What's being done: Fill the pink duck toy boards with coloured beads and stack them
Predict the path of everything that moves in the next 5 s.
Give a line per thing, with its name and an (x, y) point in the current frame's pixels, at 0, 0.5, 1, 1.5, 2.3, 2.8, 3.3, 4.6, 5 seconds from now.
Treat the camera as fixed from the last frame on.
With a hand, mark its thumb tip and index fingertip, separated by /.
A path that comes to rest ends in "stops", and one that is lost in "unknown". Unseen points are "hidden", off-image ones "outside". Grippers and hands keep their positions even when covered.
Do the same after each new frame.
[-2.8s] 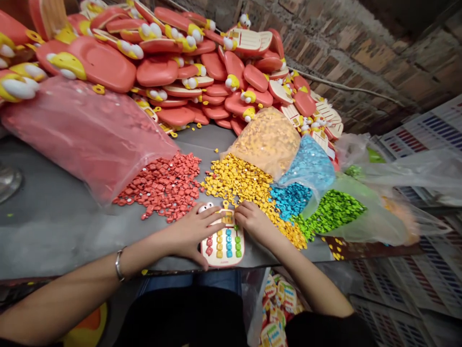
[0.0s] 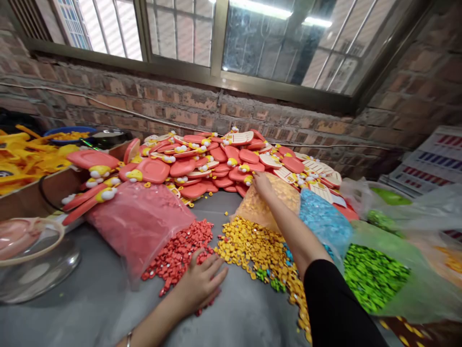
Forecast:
pink duck board with cream slotted face: (251, 172) (254, 280) (245, 324) (245, 325) (249, 329) (248, 330) (248, 329) (249, 320) (249, 320)
red bead: hidden hidden hidden (240, 272) (261, 301) (234, 343) stops
red bead: hidden hidden hidden hidden hidden hidden hidden (257, 284) (260, 293)
left hand: (221, 287)/(229, 271) (212, 264)/(217, 252) (205, 254)/(208, 244) (218, 277)/(221, 264) outside/(244, 296) outside/(243, 293) outside/(242, 299) outside/(243, 287) outside/(242, 286)
right hand: (254, 179)/(251, 177) (262, 237)/(263, 237) (214, 275)/(213, 269) (239, 276)/(239, 275) (264, 304)/(262, 309) (233, 339)/(235, 327) (208, 247)/(204, 253) (260, 287)/(254, 286) (262, 303)/(256, 306)

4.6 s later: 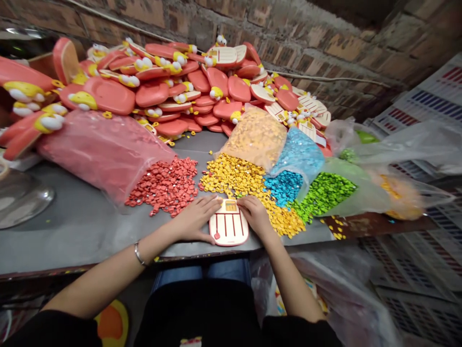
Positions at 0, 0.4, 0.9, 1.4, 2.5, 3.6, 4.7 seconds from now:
red bead: (238, 203) (239, 209) (222, 214) (217, 231) stops
red bead: hidden hidden hidden hidden (239, 206) (217, 225) (217, 225)
right hand: (239, 205)/(235, 205) (240, 214)/(235, 216) (224, 215)/(222, 215) (216, 191)/(215, 190) (241, 209)/(237, 211) (215, 200)/(211, 191) (241, 208)/(239, 213)

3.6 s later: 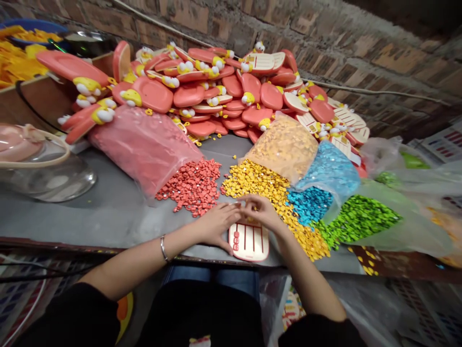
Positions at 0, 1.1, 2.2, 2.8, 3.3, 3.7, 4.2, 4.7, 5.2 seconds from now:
red bead: hidden (260, 216) (237, 227) (237, 227) (237, 227) (237, 227) (237, 227) (237, 227) hidden
yellow bead: hidden hidden hidden (267, 204) (260, 219) (245, 242) (243, 247) stops
yellow bead: hidden hidden hidden hidden hidden hidden hidden (261, 224) (243, 242)
right hand: (238, 207)/(234, 197) (262, 219)/(259, 224) (250, 206)/(249, 207) (267, 204)/(264, 204) (261, 221)/(258, 225) (247, 239)/(245, 241) (268, 213)/(264, 214) (263, 225)/(260, 228) (257, 227)/(255, 224)

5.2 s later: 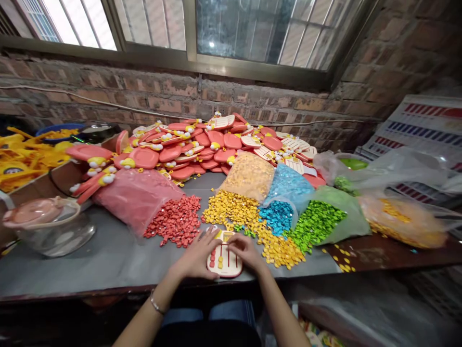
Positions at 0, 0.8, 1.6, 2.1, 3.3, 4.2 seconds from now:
yellow bead: hidden hidden (235, 224) (235, 242) (222, 257) (222, 257)
yellow bead: hidden hidden hidden hidden (228, 221) (232, 231)
left hand: (213, 278)/(222, 243) (221, 274)/(222, 259) (221, 274)/(223, 258) (221, 275)/(223, 252) stops
right hand: (230, 244)/(229, 242) (234, 226)/(232, 228) (236, 224)/(234, 222) (234, 243)/(233, 248) (231, 222)/(229, 223) (234, 232)/(230, 232)

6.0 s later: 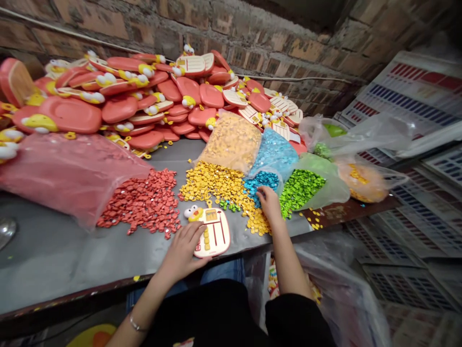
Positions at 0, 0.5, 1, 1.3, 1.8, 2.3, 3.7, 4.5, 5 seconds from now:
blue bead: (258, 193) (256, 194) (242, 201) (214, 211) (209, 238) (205, 245) stops
blue bead: hidden hidden hidden hidden hidden hidden (213, 216) (204, 240) (204, 240)
left hand: (207, 254)/(207, 228) (207, 254)/(207, 228) (207, 254)/(207, 228) (207, 253)/(208, 227) (206, 253)/(207, 228) (208, 251)/(213, 234) (207, 252)/(215, 239) (210, 252)/(213, 236) (210, 252)/(213, 235)
right hand: (258, 192)/(255, 191) (257, 195)/(255, 194) (247, 203)/(243, 201) (220, 212)/(216, 215) (211, 236)/(212, 239) (257, 199)/(254, 200) (220, 217)/(217, 220) (257, 203)/(253, 202) (216, 211)/(214, 215)

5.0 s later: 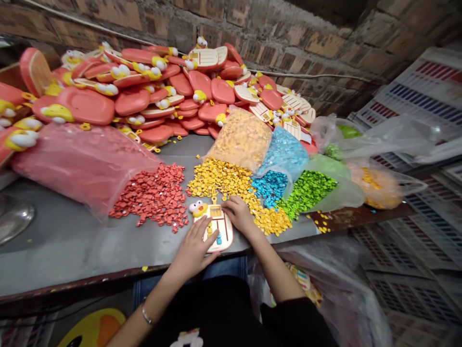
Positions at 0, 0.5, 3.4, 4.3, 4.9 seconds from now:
pink duck board with cream slotted face: (215, 228) (216, 230) (204, 232) (212, 227) (213, 226)
blue bead: (222, 206) (222, 220) (214, 229) stops
left hand: (216, 248)/(220, 232) (216, 249)/(218, 231) (207, 261)/(202, 231) (215, 243)/(214, 220) (215, 244)/(216, 222)
right hand: (223, 208)/(221, 211) (223, 219)/(222, 224) (219, 219)/(214, 217) (221, 225)/(215, 212) (298, 200)/(294, 197)

